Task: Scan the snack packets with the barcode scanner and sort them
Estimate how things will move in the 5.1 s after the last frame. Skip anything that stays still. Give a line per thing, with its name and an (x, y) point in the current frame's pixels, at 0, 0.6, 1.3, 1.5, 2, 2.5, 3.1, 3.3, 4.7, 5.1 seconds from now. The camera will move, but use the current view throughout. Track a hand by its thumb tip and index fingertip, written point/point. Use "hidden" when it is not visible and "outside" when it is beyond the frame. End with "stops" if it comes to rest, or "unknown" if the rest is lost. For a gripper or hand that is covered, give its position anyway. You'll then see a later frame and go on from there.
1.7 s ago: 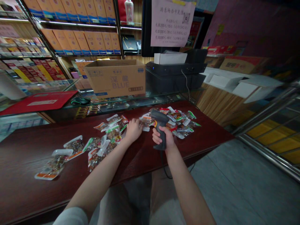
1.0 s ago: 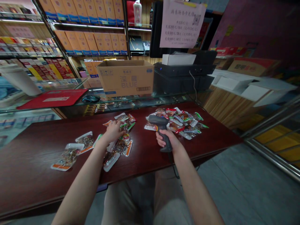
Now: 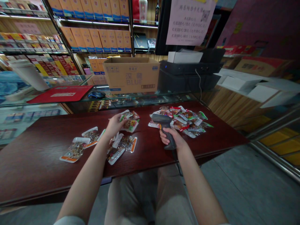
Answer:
dark gray barcode scanner: (165, 126) (164, 126) (164, 126) (164, 126) (164, 126) (164, 126) (164, 127) (165, 126) (176, 120) (175, 120)
green-edged snack packet: (130, 124) (133, 117) (134, 115) (134, 116) (129, 119) (133, 118) (134, 118) (134, 120) (158, 118) (158, 118)
left hand: (126, 119)/(124, 120) (131, 119)/(129, 114) (135, 121)/(132, 116) (135, 121)/(132, 115) (124, 111)/(134, 116) (129, 114)/(136, 113) (131, 115)/(136, 114) (133, 116)/(134, 115) (132, 132)/(131, 129) (130, 139)/(128, 136)
right hand: (163, 129)/(164, 131) (162, 130)/(160, 129) (161, 130)/(158, 129) (161, 130)/(158, 129) (162, 130)/(158, 129) (161, 131)/(157, 129) (160, 131)/(158, 131) (163, 129)/(161, 129) (173, 123)/(170, 123) (172, 123)/(169, 122)

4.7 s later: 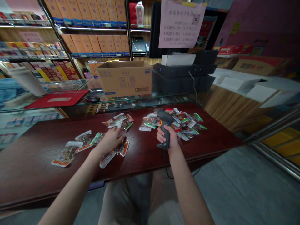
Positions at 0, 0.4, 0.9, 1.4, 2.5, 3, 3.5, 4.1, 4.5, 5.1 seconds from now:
dark gray barcode scanner: (166, 122) (165, 123) (162, 123) (158, 126) (164, 123) (164, 122) (164, 123) (162, 123) (161, 123) (155, 128)
orange-edged snack packet: (123, 148) (123, 143) (123, 121) (131, 121) (133, 123) (149, 121) (141, 136) stops
green-edged snack packet: (120, 118) (120, 118) (120, 118) (120, 118) (120, 118) (120, 118) (120, 118) (120, 118) (124, 119) (127, 118)
left hand: (124, 135)/(124, 132) (123, 142)/(121, 139) (124, 123)/(121, 121) (131, 122)/(128, 120) (136, 122)/(135, 121) (149, 121)/(150, 116) (129, 121)/(127, 116) (124, 123)/(121, 119) (122, 120)/(128, 117) (124, 124)/(128, 124)
right hand: (163, 126)/(160, 126) (162, 126)/(159, 125) (160, 127)/(158, 128) (154, 130)/(152, 128) (161, 127)/(160, 129) (162, 126)/(158, 125) (161, 126)/(158, 126) (159, 127)/(160, 130) (159, 127)/(159, 130) (151, 132)/(150, 131)

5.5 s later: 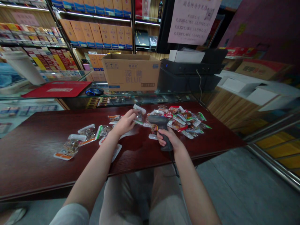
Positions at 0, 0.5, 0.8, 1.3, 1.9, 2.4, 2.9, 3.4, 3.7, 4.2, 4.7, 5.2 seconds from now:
dark gray barcode scanner: (162, 126) (165, 124) (175, 120) (174, 120) (171, 121) (168, 122) (166, 123) (164, 125) (163, 125) (167, 122) stops
green-edged snack packet: (139, 115) (142, 116) (155, 118) (156, 126) stops
green-edged snack packet: hidden hidden hidden hidden (130, 121) (137, 114) (141, 113) (140, 113) (140, 113) (147, 119) (138, 125) (138, 125)
left hand: (133, 121)/(137, 121) (136, 122)/(140, 122) (149, 122)/(150, 122) (148, 121)/(152, 120) (132, 121)/(127, 116) (137, 115)/(134, 109) (140, 120)/(138, 107) (139, 119)/(139, 107) (138, 119)/(138, 108) (146, 125)/(144, 115) (131, 121)/(126, 114) (136, 117)/(139, 111)
right hand: (158, 130)/(156, 129) (161, 129)/(160, 128) (172, 123)/(169, 124) (171, 124)/(169, 123) (168, 124)/(166, 124) (165, 126)/(161, 123) (163, 127)/(160, 125) (159, 128)/(158, 127) (158, 128)/(159, 129) (164, 125)/(161, 123) stops

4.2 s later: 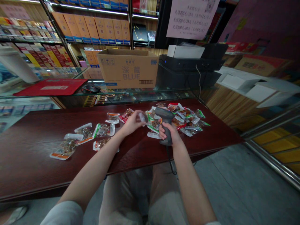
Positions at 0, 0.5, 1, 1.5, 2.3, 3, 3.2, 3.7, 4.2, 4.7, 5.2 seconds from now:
red snack packet: (127, 115) (130, 113) (137, 113) (137, 111) (137, 111) (145, 119) (147, 119) (152, 116) (147, 118) stops
orange-edged snack packet: (113, 117) (113, 117) (113, 117) (113, 117) (113, 117) (113, 117) (113, 117) (113, 117) (115, 115) (129, 113) (135, 113)
left hand: (145, 123)/(143, 113) (129, 119)/(124, 112) (134, 115)/(137, 109) (135, 114)/(134, 108) (134, 114)/(133, 109) (143, 123)/(140, 114) (147, 123)/(141, 114) (155, 120)/(148, 110) (120, 116)/(112, 112) (130, 112)/(133, 111) (135, 118)/(137, 115)

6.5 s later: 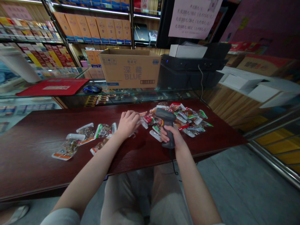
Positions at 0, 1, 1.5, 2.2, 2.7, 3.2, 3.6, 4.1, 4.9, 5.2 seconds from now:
dark gray barcode scanner: (167, 122) (168, 122) (165, 124) (160, 126) (161, 126) stops
green-edged snack packet: (105, 131) (118, 118) (123, 113) (135, 117) (136, 117) (136, 122) (138, 124) stops
right hand: (164, 126)/(161, 125) (165, 125)/(162, 123) (162, 127)/(162, 128) (157, 131)/(156, 130) (158, 130)/(157, 129) stops

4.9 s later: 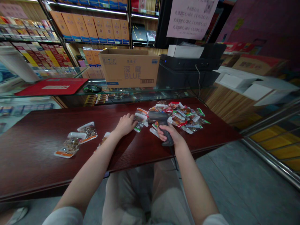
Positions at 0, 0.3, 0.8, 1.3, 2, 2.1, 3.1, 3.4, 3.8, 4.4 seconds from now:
red-edged clear snack packet: (103, 140) (103, 140) hidden hidden hidden (108, 142) (127, 122) (132, 120) (129, 112) (133, 111)

